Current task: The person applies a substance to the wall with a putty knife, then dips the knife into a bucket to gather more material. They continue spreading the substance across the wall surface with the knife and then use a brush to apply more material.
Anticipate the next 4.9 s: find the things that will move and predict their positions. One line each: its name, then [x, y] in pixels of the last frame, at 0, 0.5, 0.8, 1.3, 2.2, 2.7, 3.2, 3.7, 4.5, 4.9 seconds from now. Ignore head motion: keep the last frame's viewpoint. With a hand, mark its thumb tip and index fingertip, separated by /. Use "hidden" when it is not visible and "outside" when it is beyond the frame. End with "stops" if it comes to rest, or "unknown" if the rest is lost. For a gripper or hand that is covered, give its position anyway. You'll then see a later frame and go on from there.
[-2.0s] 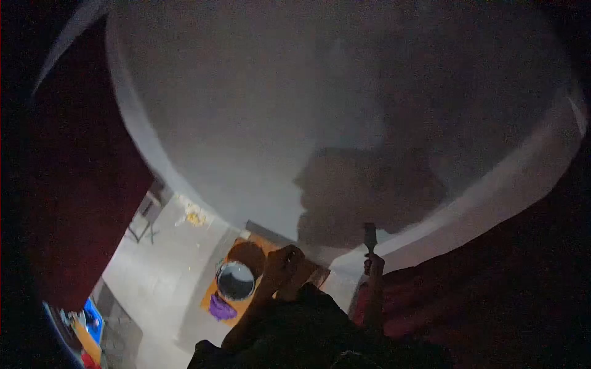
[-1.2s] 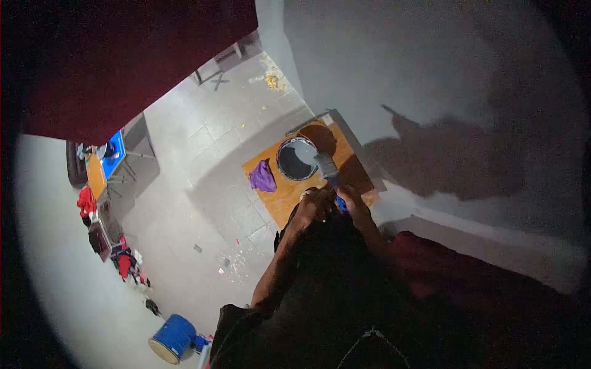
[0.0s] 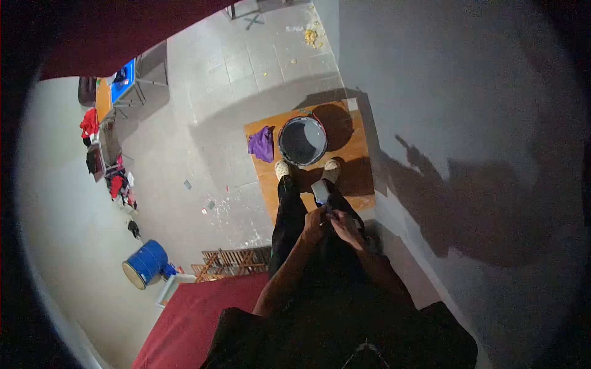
paintbrush with blue handle: [325, 203] [307, 159] [304, 146] [307, 132] [310, 137] [310, 134] stops
left hand: [323, 207]/[328, 209] [307, 166]/[310, 167] [300, 149]/[300, 147] [299, 125]/[297, 121] stops
right hand: [330, 217]/[328, 212] [307, 172]/[312, 170] [311, 151]/[313, 147] [312, 136]/[312, 135] [311, 138]/[313, 139] [303, 141]/[305, 141] [306, 152]/[306, 151] [312, 132]/[312, 132] [308, 147]/[307, 145] [311, 134]/[310, 133]

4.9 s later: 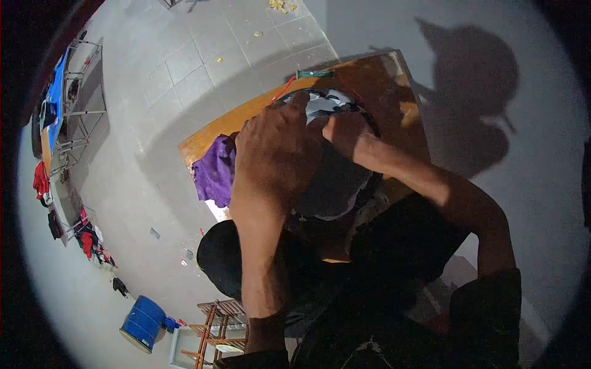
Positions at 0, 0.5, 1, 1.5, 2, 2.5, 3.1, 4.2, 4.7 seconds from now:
paintbrush with blue handle: [325, 125] [327, 130] [329, 136] [313, 138] [299, 153] [319, 154] [299, 168] [309, 149] [310, 140]
left hand: [315, 122]/[306, 105] [332, 123]/[316, 101] [309, 121]/[298, 105] [291, 122]/[278, 103] [269, 128]/[261, 108] [293, 134]/[281, 111] [310, 131]/[296, 112] [298, 134]/[285, 114] [295, 137]/[283, 114]
right hand: [334, 133]/[329, 131] [325, 180]/[327, 175] [339, 134]/[340, 130] [324, 133]/[327, 137] [300, 154]/[304, 162] [337, 159]/[330, 149] [317, 177]/[298, 162] [328, 146]/[314, 139] [330, 140]/[321, 129]

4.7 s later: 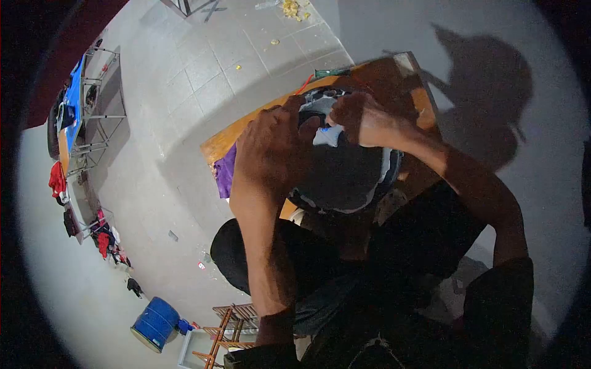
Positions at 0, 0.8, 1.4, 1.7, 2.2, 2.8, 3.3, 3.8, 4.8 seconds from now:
paintbrush with blue handle: [328, 132] [323, 126] [318, 127] [348, 147] [368, 173] [409, 198] [530, 202] [579, 200] hidden
left hand: [313, 120]/[302, 102] [306, 119]/[294, 99] [288, 123]/[280, 103] [307, 120]/[297, 99] [345, 89]/[341, 82] [452, 197]/[466, 175] [562, 225]/[571, 217] [565, 213]/[575, 215] unknown
right hand: [346, 132]/[337, 122] [335, 129]/[329, 121] [325, 121]/[323, 127] [360, 140]/[359, 151] [373, 180]/[370, 189] [407, 209]/[399, 210] [537, 208]/[522, 198] [566, 212]/[569, 203] [556, 269]/[557, 263]

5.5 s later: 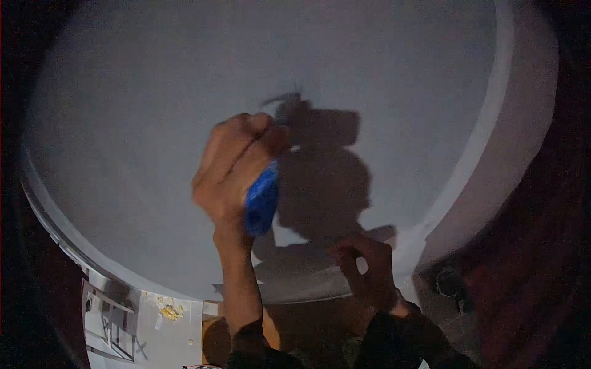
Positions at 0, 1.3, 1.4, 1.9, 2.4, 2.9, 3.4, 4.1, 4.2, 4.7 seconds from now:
paintbrush with blue handle: [272, 152] [273, 182] [270, 176] [255, 150] [248, 134] [240, 104] [243, 139] [373, 175] [357, 158] [360, 53]
left hand: [277, 146]/[285, 133] [274, 205]/[284, 182] [273, 190]/[281, 169] [268, 153]/[267, 141] [261, 143]/[258, 127] [252, 108]/[249, 98] [262, 139]/[265, 117] [368, 193]/[362, 180] [356, 179]/[346, 167] [267, 103]/[260, 105]
right hand: [341, 251]/[334, 248] [312, 266]/[306, 261] [311, 266]/[306, 260] [318, 267]/[312, 262] [312, 260]/[306, 253] [312, 263]/[304, 256] [317, 254]/[310, 246] [373, 186]/[386, 152] [356, 179]/[368, 148] [380, 40]/[389, 14]

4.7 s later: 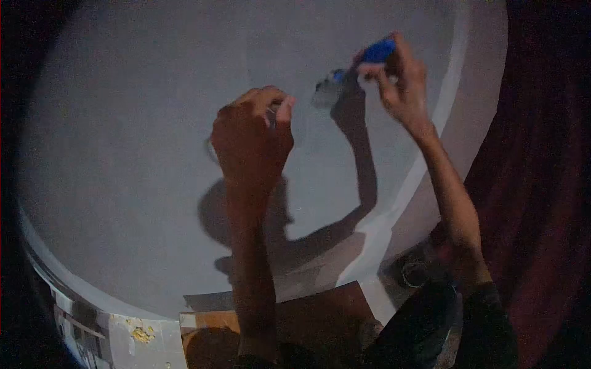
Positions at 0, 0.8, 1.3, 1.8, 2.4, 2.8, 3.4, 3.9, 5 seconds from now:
paintbrush with blue handle: [351, 71] [321, 204] [394, 51] [335, 237] [370, 99] [352, 202] [368, 132] [401, 114] [418, 121]
left hand: [291, 99]/[279, 101] [272, 93]/[269, 100] [281, 88]/[277, 101] [276, 87]/[271, 95] [286, 95]/[283, 105] [292, 94]/[284, 101] [282, 68]/[278, 78] [316, 39]/[302, 52] [348, 101]/[339, 103]
right hand: [366, 63]/[375, 47] [334, 224]/[332, 222] [418, 89]/[403, 65] [350, 246]/[336, 242] [375, 124]/[375, 105] [359, 220]/[357, 206] [375, 164]/[374, 145] [415, 134]/[405, 120] [415, 138]/[425, 122]

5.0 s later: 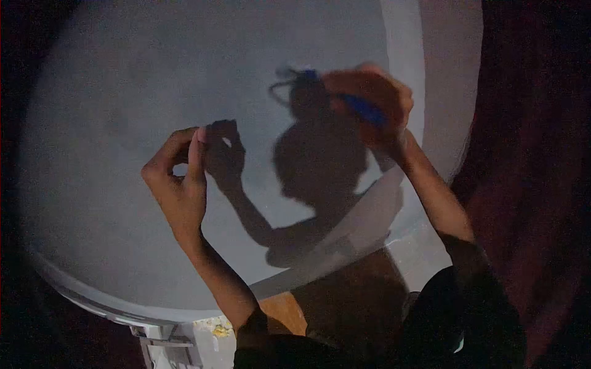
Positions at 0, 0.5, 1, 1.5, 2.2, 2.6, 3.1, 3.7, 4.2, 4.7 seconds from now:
paintbrush with blue handle: [325, 86] [316, 139] [319, 154] [246, 18] outside [222, 38] outside [330, 146] outside [339, 91]
left hand: [203, 133]/[205, 134] [321, 162]/[310, 134] [305, 153]/[315, 120] [239, 24]/outside [197, 4]/outside [236, 64]/[222, 35] outside [333, 157]/[335, 142] unknown
right hand: [334, 112]/[335, 82] [322, 141]/[314, 126] [329, 150]/[320, 151] [463, 47]/[451, 32] [444, 76]/[423, 82] [425, 79]/[398, 86] [398, 80]/[380, 94] [397, 60]/[383, 74] [390, 43]/[368, 62] [400, 58]/[373, 68]

